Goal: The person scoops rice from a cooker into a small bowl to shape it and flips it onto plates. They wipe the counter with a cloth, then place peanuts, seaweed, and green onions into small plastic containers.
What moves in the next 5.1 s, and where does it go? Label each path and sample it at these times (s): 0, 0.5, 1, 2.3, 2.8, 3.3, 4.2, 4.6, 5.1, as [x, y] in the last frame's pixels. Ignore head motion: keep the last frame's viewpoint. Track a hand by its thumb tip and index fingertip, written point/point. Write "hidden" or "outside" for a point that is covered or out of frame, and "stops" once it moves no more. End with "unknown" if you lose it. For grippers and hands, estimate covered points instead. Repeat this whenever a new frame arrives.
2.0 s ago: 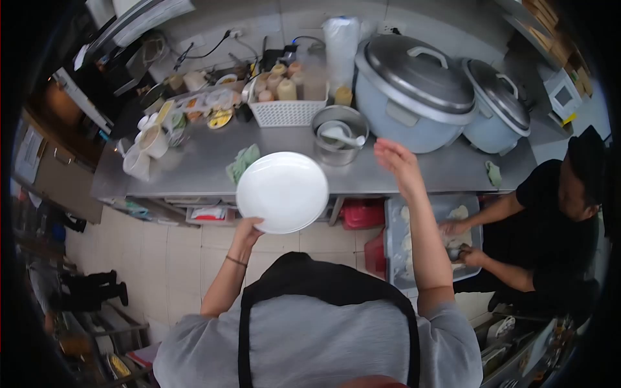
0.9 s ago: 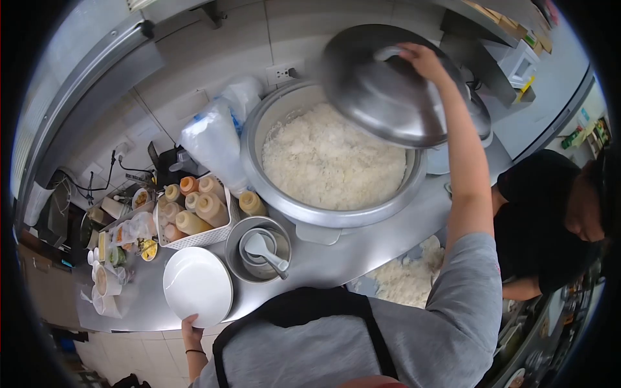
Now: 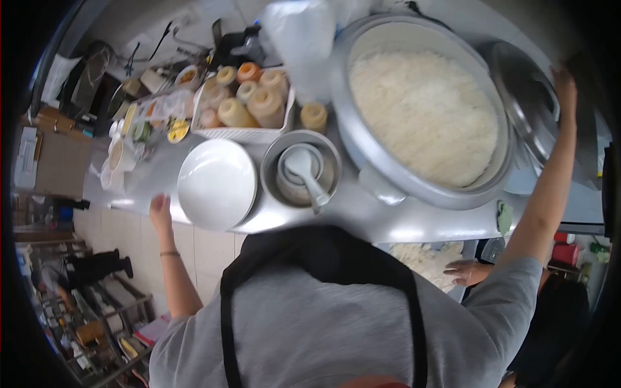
white plastic rice paddle: [307, 175] [302, 166] [362, 183] [461, 73] [444, 80] [484, 99] [442, 83] [431, 47] [440, 63]
left hand: [167, 195]/[162, 193] [284, 150]/[285, 145] [310, 151]/[311, 150] [279, 156]/[288, 136] [274, 150]/[283, 130] [281, 156]/[290, 135] [276, 154]/[283, 135] stops
right hand: [552, 69]/[553, 58] [301, 187]/[305, 183] [328, 204]/[329, 203] [469, 71]/[468, 72] [451, 85]/[453, 86] [463, 107]/[465, 109] [425, 99]/[424, 98] [437, 46]/[435, 43] [423, 73]/[422, 76]

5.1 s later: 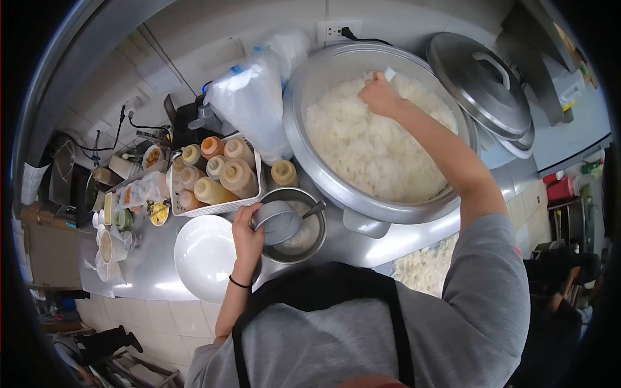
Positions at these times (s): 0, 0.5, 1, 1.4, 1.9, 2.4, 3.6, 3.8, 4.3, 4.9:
white plastic rice paddle: [384, 81] [378, 147] [379, 138] [419, 123] [398, 163] [412, 168] [416, 140] [411, 148] [386, 170] [428, 85]
small metal bowl: [278, 222] [279, 223] [276, 222] [276, 222] [243, 205] [305, 139] [334, 106] [339, 105] [342, 105] [362, 125]
left hand: [260, 223]/[260, 204] [261, 224]/[261, 204] [258, 225]/[259, 204] [259, 226]/[261, 205] [227, 222]/[232, 204] [282, 160]/[281, 137] [309, 113]/[319, 108] [313, 114]/[322, 109] [316, 110]/[325, 109] [343, 118]/[341, 116]
right hand: [371, 99]/[371, 100] [392, 141]/[389, 143] [383, 145]/[380, 145] [399, 141]/[400, 143] [398, 166]/[389, 168] [420, 165]/[414, 164] [396, 160]/[397, 161] [391, 163]/[388, 163] [384, 170]/[382, 169] [443, 84]/[442, 82]

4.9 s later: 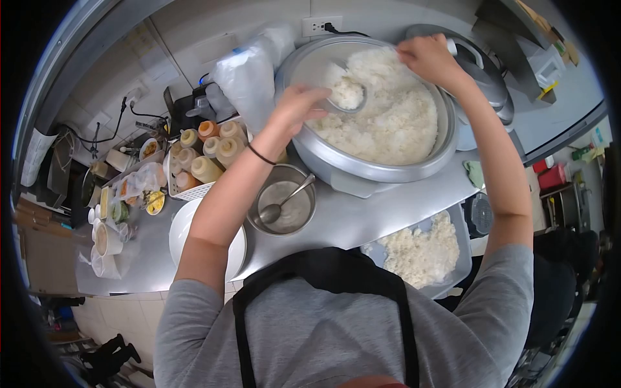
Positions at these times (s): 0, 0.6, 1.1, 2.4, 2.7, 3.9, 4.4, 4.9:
white plastic rice paddle: [398, 58] [363, 64] [392, 60] [378, 141] [397, 114] [387, 79] [404, 74] [410, 60]
small metal bowl: [343, 93] [345, 74] [352, 77] [326, 63] [329, 71] [366, 89] [366, 83] [355, 80]
left hand: [326, 87]/[324, 88] [328, 69]/[333, 74] [331, 75]/[336, 76] [314, 62]/[317, 64] [313, 74]/[317, 74] [351, 86]/[351, 87] [351, 83]/[353, 83] [341, 84]/[346, 84]
right hand: [410, 55]/[410, 55] [401, 77]/[383, 61] [404, 62]/[383, 47] [396, 143]/[386, 133] [416, 111]/[406, 106] [410, 89]/[393, 70] [414, 96]/[405, 75] [422, 93]/[414, 66]

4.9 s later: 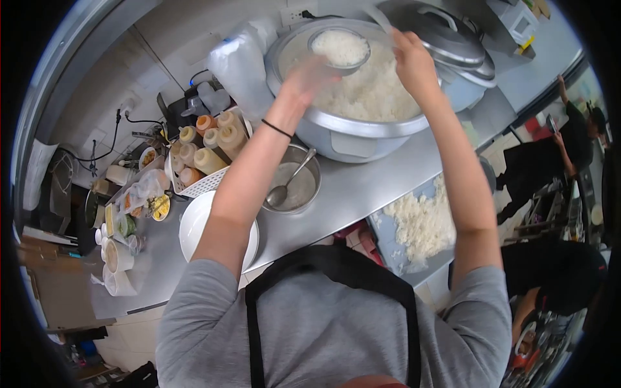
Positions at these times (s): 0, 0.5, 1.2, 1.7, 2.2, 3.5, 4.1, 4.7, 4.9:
white plastic rice paddle: [384, 23] [351, 42] [270, 120] [211, 234] [211, 238] [209, 235] [212, 228] [243, 184] [272, 176]
small metal bowl: [339, 50] [332, 47] [201, 174] [206, 236] [211, 230] [209, 234] [209, 231] [211, 228] [206, 230]
left hand: [326, 55]/[331, 56] [320, 50]/[322, 51] [181, 192]/[190, 183] [192, 242]/[197, 243] [205, 232]/[196, 235] [200, 243]/[198, 243] [213, 242]/[212, 243] [199, 239]/[205, 234] [193, 234]/[199, 230]
right hand: [400, 50]/[389, 28] [368, 55]/[356, 37] [295, 132]/[282, 104] [223, 238]/[216, 229] [223, 239]/[212, 233] [212, 233]/[214, 229] [215, 230]/[214, 220] [250, 189]/[251, 179] [281, 186]/[280, 175]

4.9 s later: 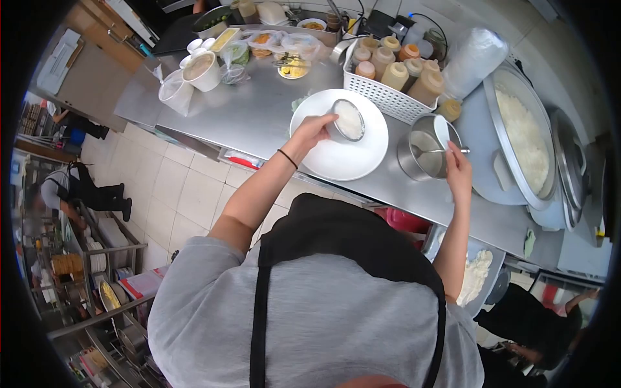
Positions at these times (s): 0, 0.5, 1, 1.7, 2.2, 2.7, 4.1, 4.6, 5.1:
white plate: [339, 135] [339, 135] [339, 135] [339, 135] [343, 136] [348, 143] [549, 206] stops
white plastic rice paddle: [444, 138] [432, 128] [326, 133] [358, 92] [386, 137] [396, 142] [522, 264] [540, 127] [522, 102]
small metal bowl: [347, 120] [342, 133] [266, 97] [308, 124] [284, 98] [285, 98] [474, 80] [526, 80] [522, 74]
left hand: [336, 112]/[337, 114] [341, 142]/[346, 132] [266, 110]/[259, 102] [289, 132]/[296, 133] [276, 108]/[287, 106] [276, 107]/[289, 105] [466, 87]/[463, 81] [524, 94]/[515, 79] [521, 88]/[512, 76]
right hand: [447, 150]/[448, 143] [436, 139]/[436, 127] [336, 145]/[343, 140] [363, 108]/[372, 104] [382, 149]/[388, 146] [388, 163]/[398, 154] [521, 259]/[510, 265] [539, 129]/[535, 120] [511, 106]/[508, 105]

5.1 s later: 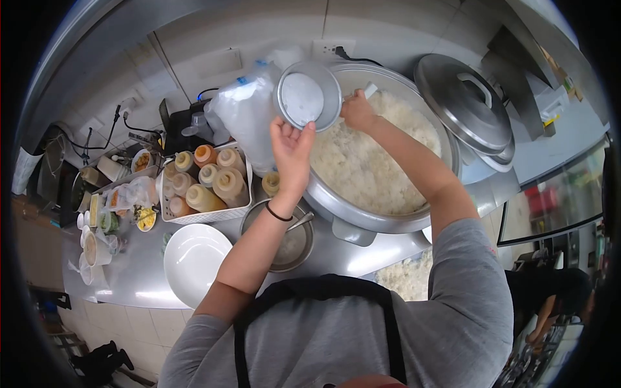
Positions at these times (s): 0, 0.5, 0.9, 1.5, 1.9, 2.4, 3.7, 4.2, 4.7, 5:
white plastic rice paddle: [363, 97] [361, 147] [358, 106] [348, 135] [343, 108] [338, 94] [351, 118] [370, 135] [382, 164] [388, 175]
small metal bowl: [308, 96] [308, 98] [308, 98] [310, 97] [298, 98] [302, 103] [306, 105] [303, 105] [314, 116] [317, 117]
left hand: [311, 121]/[294, 112] [311, 124]/[293, 114] [311, 122]/[293, 114] [314, 122]/[294, 112] [307, 126]/[284, 115] [310, 131]/[285, 118] [314, 134]/[288, 120] [310, 133]/[285, 122] [302, 133]/[300, 133] [304, 134]/[304, 130]
right hand: [349, 113]/[346, 114] [360, 160]/[356, 162] [350, 111]/[346, 110] [342, 148]/[337, 148] [346, 111]/[338, 110] [329, 121]/[322, 123] [342, 139]/[338, 141] [376, 133]/[369, 126] [366, 173]/[366, 174] [377, 182]/[378, 185]

